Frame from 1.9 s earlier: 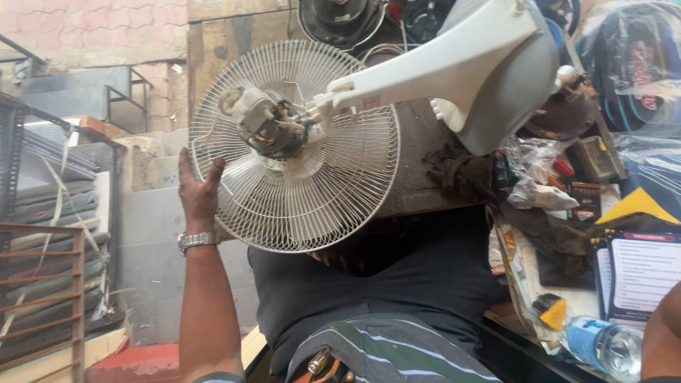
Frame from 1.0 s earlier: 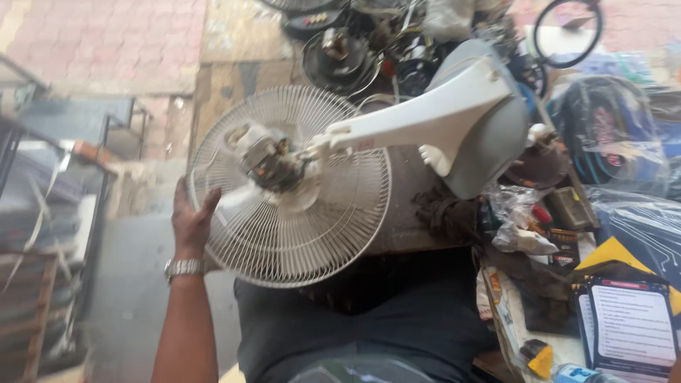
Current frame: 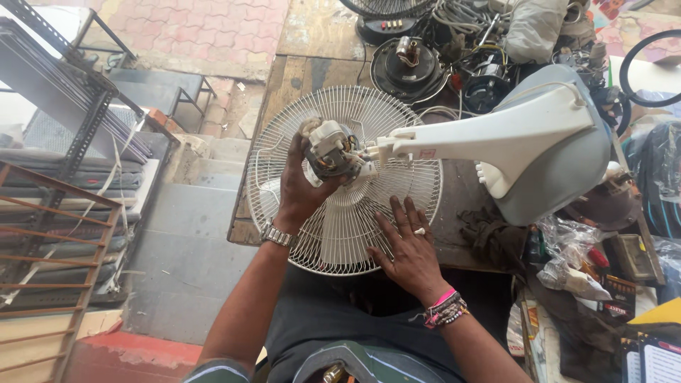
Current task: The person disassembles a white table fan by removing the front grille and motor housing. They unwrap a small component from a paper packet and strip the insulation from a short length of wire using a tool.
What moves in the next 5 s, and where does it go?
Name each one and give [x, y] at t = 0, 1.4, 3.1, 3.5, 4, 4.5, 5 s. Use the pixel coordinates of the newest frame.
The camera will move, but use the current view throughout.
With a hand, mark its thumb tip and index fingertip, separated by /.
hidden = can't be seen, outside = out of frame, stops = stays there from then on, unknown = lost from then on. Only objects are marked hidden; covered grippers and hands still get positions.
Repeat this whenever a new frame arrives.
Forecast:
white table fan: [370, 170] [373, 174] [350, 86] [404, 79] [417, 52] [421, 38] [424, 30]
rear motor housing with white gearbox: [328, 144] [317, 141] [294, 2] [504, 81] [466, 77] [452, 75] [465, 81]
copper-wound motor stator: [336, 164] [334, 165] [309, 37] [470, 52] [456, 48] [451, 44] [457, 44]
left hand: [345, 180]/[297, 130] [291, 161]/[255, 142] [238, 159]/[205, 141] [274, 30]/outside [285, 0]/outside [324, 66]/[278, 29] [442, 129]/[426, 41]
right hand: [370, 249]/[378, 211] [536, 194]/[554, 181] [450, 116]/[476, 70] [408, 154]/[457, 137] [404, 170]/[452, 137] [421, 188]/[455, 153] [450, 125]/[537, 42]

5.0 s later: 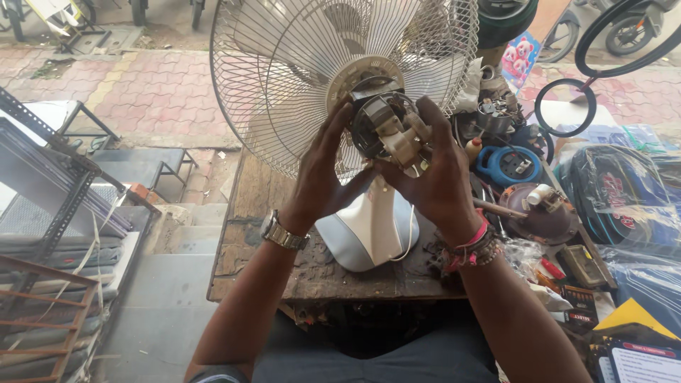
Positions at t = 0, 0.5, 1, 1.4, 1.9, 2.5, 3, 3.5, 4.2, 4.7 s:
white table fan: [351, 96] [344, 95] [349, 97] [342, 94] [349, 91] [343, 91] [339, 94] stops
rear motor housing with white gearbox: [395, 130] [395, 131] [400, 136] [403, 127] [392, 127] [396, 129] [401, 130] [411, 130] [406, 123] [405, 120]
copper-wound motor stator: [378, 103] [375, 101] [378, 101] [376, 92] [387, 87] [384, 91] [386, 88] [389, 88] [387, 85] [385, 83]
left hand: [376, 168]/[346, 104] [371, 162]/[347, 104] [375, 169]/[352, 107] [375, 163]/[352, 107] [369, 108]/[382, 90] [370, 114]/[381, 93] [369, 112]/[380, 88] [367, 134]/[386, 92] [374, 153]/[383, 84] [387, 158]/[381, 84]
right hand: [378, 163]/[425, 98] [385, 160]/[421, 112] [392, 167]/[432, 121] [392, 181]/[436, 100] [403, 157]/[391, 101] [408, 165]/[393, 127] [414, 165]/[397, 123] [406, 187]/[437, 155] [406, 157]/[398, 156] [401, 146]/[410, 139]

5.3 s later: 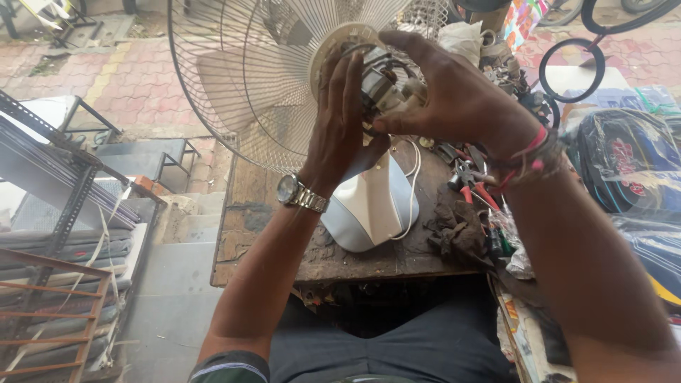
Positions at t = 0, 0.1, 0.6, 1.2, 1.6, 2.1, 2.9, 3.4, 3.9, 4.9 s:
white table fan: [325, 74] [320, 74] [329, 74] [323, 73] [320, 73] [312, 82] [308, 75] [314, 78] [320, 81] [324, 78]
rear motor housing with white gearbox: [392, 93] [384, 93] [397, 102] [396, 104] [397, 105] [414, 99] [409, 94] [403, 94] [411, 98] [409, 101]
left hand: [387, 124]/[353, 61] [387, 122]/[347, 61] [369, 129]/[364, 54] [356, 104]/[367, 59] [353, 116]/[362, 59] [354, 110]/[365, 59] [351, 110]/[361, 59] [356, 106]/[365, 56] [365, 111]/[367, 53] [369, 113]/[371, 63]
right hand: [380, 134]/[383, 35] [379, 141]/[367, 43] [408, 130]/[375, 69] [410, 140]/[367, 97] [408, 140]/[379, 63] [386, 153]/[391, 144] [379, 136]/[384, 122] [399, 115]/[424, 38] [416, 55]/[412, 33] [406, 73]/[389, 42]

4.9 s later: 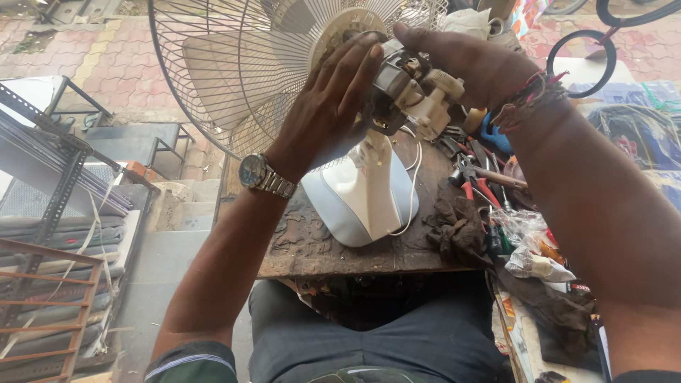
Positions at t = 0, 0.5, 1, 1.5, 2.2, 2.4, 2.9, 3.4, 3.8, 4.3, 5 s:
rear motor housing with white gearbox: [413, 96] [415, 101] [407, 95] [412, 97] [418, 97] [429, 88] [422, 91] [413, 109] [413, 105] stops
copper-wound motor stator: [388, 55] [383, 72] [385, 71] [392, 66] [385, 91] [382, 76] [377, 81] [372, 97] [374, 91] [381, 82] [377, 81]
left hand: [370, 108]/[373, 55] [381, 110]/[388, 59] [390, 115]/[387, 42] [393, 121]/[392, 63] [387, 123]/[429, 19] [379, 117]/[412, 31] [370, 114]/[405, 26] [362, 120]/[402, 42] [374, 96]/[387, 45] stops
right hand: [411, 65]/[393, 31] [417, 87]/[394, 56] [400, 126]/[419, 39] [409, 130]/[432, 53] [417, 125]/[439, 57] [493, 99]/[515, 83] [388, 135]/[392, 129] [393, 146]/[394, 148] [399, 142]/[401, 142] [407, 143]/[411, 134] [416, 132]/[442, 64]

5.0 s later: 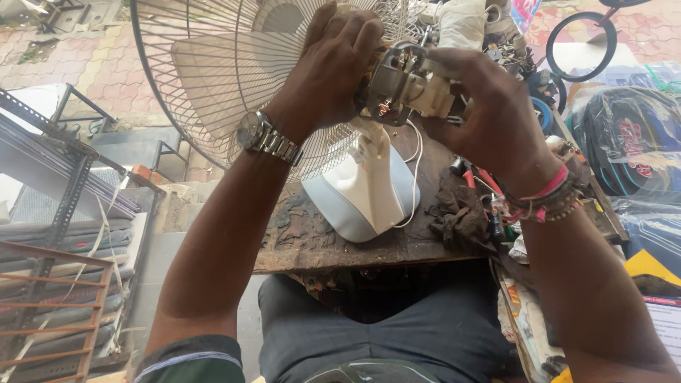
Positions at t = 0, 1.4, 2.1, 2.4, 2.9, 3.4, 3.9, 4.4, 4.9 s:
white table fan: [314, 70] [317, 72] [312, 76] [319, 75] [316, 70] [330, 70] [327, 68] [319, 67] [325, 74]
rear motor housing with white gearbox: [410, 89] [424, 101] [426, 96] [429, 93] [433, 94] [437, 116] [416, 113] [410, 118] [416, 92]
left hand: [367, 86]/[378, 31] [373, 114]/[388, 19] [379, 106]/[381, 26] [377, 138]/[387, 17] [387, 133]/[388, 13] [346, 73]/[363, 17] [359, 91]/[361, 4] [360, 92]/[361, 18] [355, 75]/[368, 38]
right hand: [411, 121]/[434, 52] [427, 129]/[466, 87] [407, 142]/[436, 116] [398, 131]/[400, 128] [398, 133]/[405, 131] [368, 99]/[410, 52] [357, 107]/[388, 64] [365, 110]/[403, 73] [399, 124]/[419, 29]

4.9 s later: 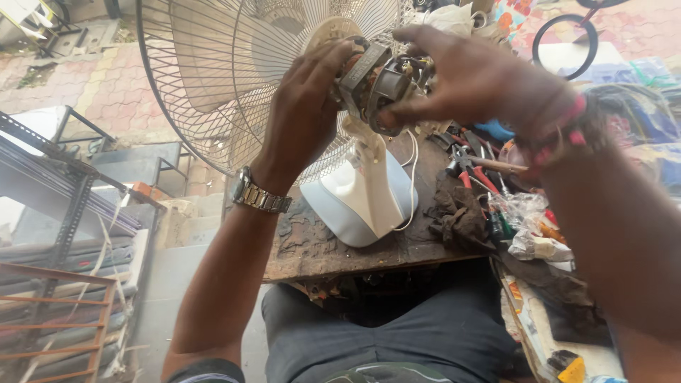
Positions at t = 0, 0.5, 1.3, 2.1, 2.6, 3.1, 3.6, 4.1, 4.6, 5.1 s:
white table fan: [314, 79] [311, 81] [311, 80] [311, 77] [312, 80] [304, 84] [277, 112] [240, 183] [306, 213] [322, 206]
rear motor housing with white gearbox: [396, 90] [413, 94] [383, 176] [383, 176] [383, 176] [383, 176] [354, 219] [309, 265] [346, 242] [346, 228]
copper-wound motor stator: [363, 77] [368, 82] [375, 74] [373, 64] [416, 86] [443, 126] [395, 228] [343, 249] [384, 236] [390, 238]
left hand: [344, 78]/[354, 42] [359, 98]/[377, 29] [361, 101]/[378, 23] [356, 97]/[380, 19] [359, 98]/[378, 26] [363, 114]/[402, 47] [362, 91]/[396, 63] [267, 168]/[253, 124] [284, 202]/[254, 188] [323, 209]/[286, 186]
right hand: [387, 124]/[403, 31] [432, 123]/[425, 72] [375, 123]/[408, 42] [368, 97]/[397, 46] [395, 114]/[436, 66] [415, 139]/[468, 93] [415, 207]/[372, 207] [355, 236]/[330, 229] [387, 208]/[373, 213] [408, 213]/[380, 236]

